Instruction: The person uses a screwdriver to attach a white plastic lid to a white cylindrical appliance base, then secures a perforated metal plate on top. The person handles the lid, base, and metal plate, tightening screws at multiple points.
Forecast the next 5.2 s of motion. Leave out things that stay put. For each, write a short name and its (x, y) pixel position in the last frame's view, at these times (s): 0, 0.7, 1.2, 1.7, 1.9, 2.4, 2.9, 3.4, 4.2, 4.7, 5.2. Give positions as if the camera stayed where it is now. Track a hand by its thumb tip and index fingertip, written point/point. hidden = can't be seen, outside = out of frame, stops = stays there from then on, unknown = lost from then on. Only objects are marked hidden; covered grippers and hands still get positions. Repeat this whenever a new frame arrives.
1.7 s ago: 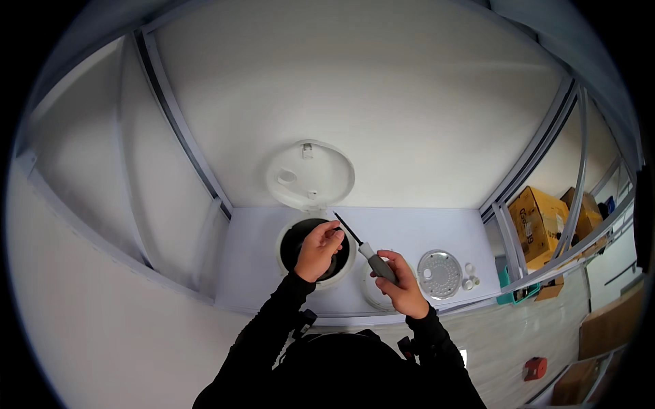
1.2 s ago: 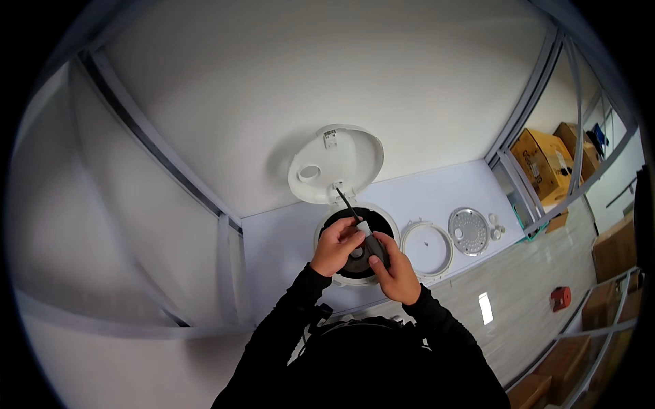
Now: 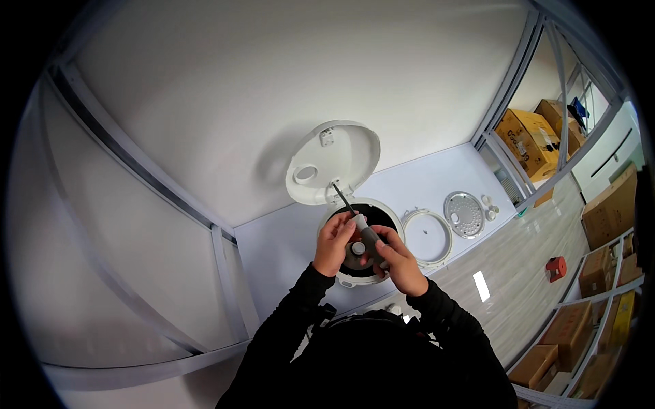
gray-handled screwdriver: (361, 223) (358, 219) (358, 220) (357, 220) (359, 220) (360, 218) (360, 219) (376, 233) (487, 216) (497, 213) (491, 210)
left hand: (352, 223)/(356, 211) (353, 222)/(356, 203) (354, 220)/(354, 201) (351, 218)/(354, 202) (353, 220)/(352, 205) (353, 219)/(353, 204) (353, 219)/(355, 200) (344, 216)/(341, 197) (426, 236)/(425, 226) (410, 236)/(408, 234) (412, 228)/(410, 224)
right hand: (379, 239)/(368, 231) (378, 240)/(367, 228) (375, 243)/(363, 231) (375, 237)/(362, 227) (370, 245)/(371, 220) (374, 239)/(373, 219) (373, 241)/(371, 224) (391, 259)/(389, 234) (486, 229)/(484, 225) (496, 225)/(495, 221) (492, 222)/(489, 218)

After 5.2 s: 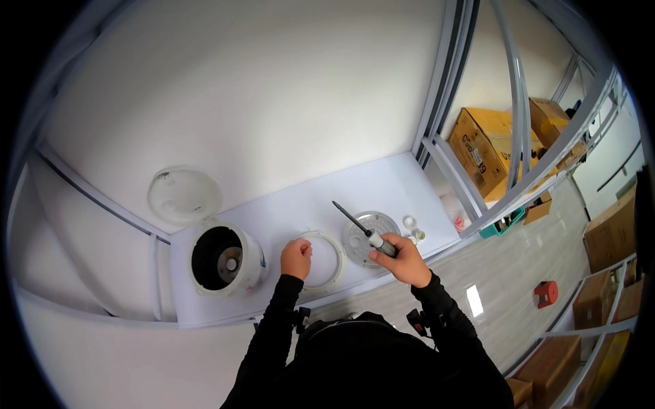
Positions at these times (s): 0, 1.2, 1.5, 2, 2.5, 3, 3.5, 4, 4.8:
gray-handled screwdriver: (375, 239) (349, 242) (328, 240) (253, 233) (210, 219) (198, 214) (193, 212) (192, 210) (184, 210)
small screw: (309, 246) (307, 223) (286, 216) (219, 199) (200, 177) (192, 177) stops
left hand: (309, 248)/(306, 245) (296, 220)/(302, 218) (269, 218)/(278, 216) (225, 226)/(231, 216) (214, 231)/(220, 214) (207, 224)/(212, 213) (203, 219)/(209, 208) (199, 215)/(210, 199) (188, 210)/(202, 196)
right hand: (371, 255)/(374, 250) (359, 254)/(356, 237) (339, 252)/(334, 235) (273, 256)/(265, 233) (211, 251)/(210, 230) (195, 242)/(197, 224) (187, 239)/(190, 220) (187, 240)/(188, 220) (180, 245)/(180, 221)

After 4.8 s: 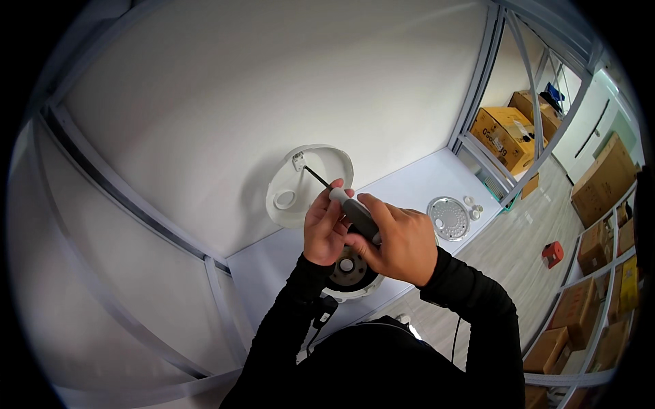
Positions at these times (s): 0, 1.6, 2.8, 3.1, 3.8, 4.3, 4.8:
gray-handled screwdriver: (339, 196) (339, 195) (371, 210) (439, 200) (474, 223) (491, 224) (482, 225)
left hand: (331, 200)/(339, 185) (333, 198)/(339, 180) (319, 211)/(308, 194) (342, 228)/(337, 217) (404, 243)/(402, 235) (392, 244)/(388, 244) (393, 244)/(390, 244)
right hand: (356, 236)/(364, 203) (362, 228)/(364, 202) (399, 237)/(404, 214) (455, 230)/(463, 206) (481, 236)/(482, 232) (498, 236)/(496, 229) (492, 236)/(487, 227)

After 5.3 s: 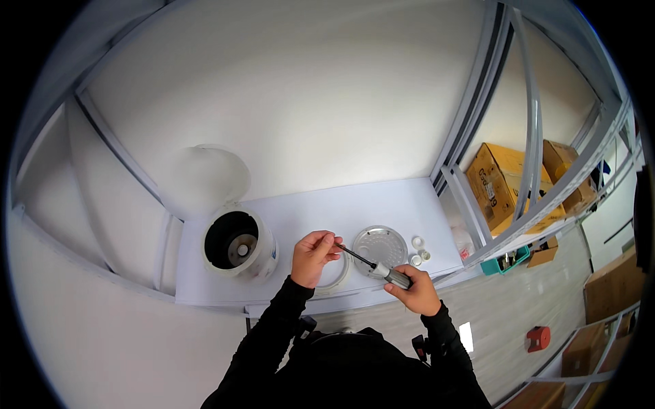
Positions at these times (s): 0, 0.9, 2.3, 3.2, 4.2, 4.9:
gray-handled screwdriver: (381, 271) (352, 265) (216, 194) (210, 190) (209, 188) (203, 185)
small screw: (336, 243) (308, 236) (200, 161) stops
left hand: (328, 236)/(334, 235) (301, 230)/(310, 229) (219, 197)/(231, 193) (217, 194)/(230, 183) (213, 191)/(229, 176) (209, 190)/(222, 179)
right hand: (387, 286)/(392, 275) (366, 286)/(363, 264) (205, 224)/(208, 202) (192, 220)/(198, 196) (197, 215)/(206, 194) (191, 212)/(196, 192)

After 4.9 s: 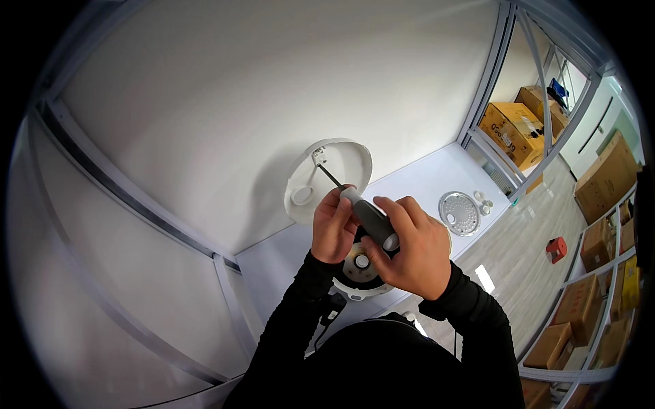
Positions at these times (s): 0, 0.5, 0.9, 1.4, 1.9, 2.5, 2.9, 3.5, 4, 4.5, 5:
gray-handled screwdriver: (351, 196) (353, 198) (357, 196) (357, 197) (357, 196) (382, 199) (438, 200) (420, 210) (410, 227) (405, 234) (409, 237)
white plastic appliance lid: (327, 180) (327, 180) (327, 180) (327, 180) (327, 180) (326, 182) (332, 192) (364, 241) (364, 250) stops
left hand: (342, 203)/(352, 184) (343, 201)/(352, 189) (346, 198)/(356, 181) (346, 196)/(356, 181) (349, 195)/(353, 186) (293, 199)/(280, 182) (300, 215)/(290, 200) (334, 279)/(325, 264) (344, 291)/(323, 272) (348, 297)/(314, 279) (350, 299)/(319, 276)
right hand: (369, 235)/(380, 204) (371, 235)/(379, 205) (374, 237)/(382, 205) (374, 232)/(384, 204) (376, 228)/(383, 206) (403, 229)/(402, 204) (425, 223)/(431, 208) (408, 227)/(403, 218) (405, 245)/(398, 227) (402, 251)/(396, 232) (404, 254)/(402, 237)

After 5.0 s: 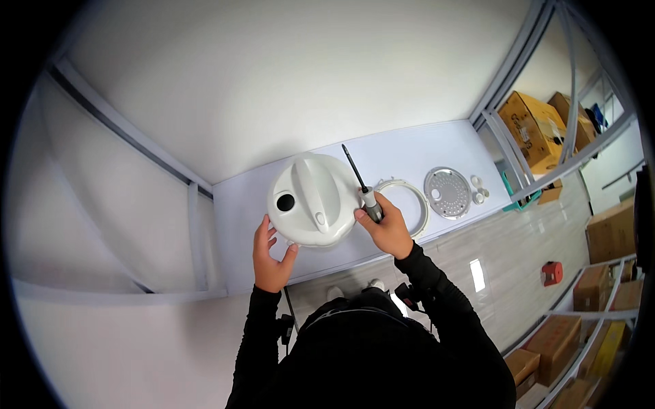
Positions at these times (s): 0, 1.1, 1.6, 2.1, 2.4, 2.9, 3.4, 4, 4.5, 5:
gray-handled screwdriver: (368, 197) (468, 180) (460, 181) (459, 179) (460, 172) (444, 179) (420, 192) (417, 195) stops
perforated round metal plate: (447, 192) (447, 192) (443, 194) (442, 193) (444, 191) (424, 199) (399, 211) (397, 212) stops
left hand: (293, 245)/(266, 215) (433, 223)/(425, 191) (439, 228)/(424, 189) (440, 225)/(424, 191) (444, 219)/(425, 188) (423, 231)/(400, 196) (395, 244)/(375, 208) (391, 243)/(374, 205) (393, 236)/(370, 205) (391, 232)/(369, 205)
right hand: (357, 213)/(362, 196) (467, 191)/(471, 186) (461, 191)/(463, 186) (460, 189)/(462, 184) (462, 186)/(463, 184) (446, 193)/(448, 190) (422, 207)/(426, 204) (418, 210)/(423, 206) (418, 211)/(420, 200) (417, 214)/(417, 198)

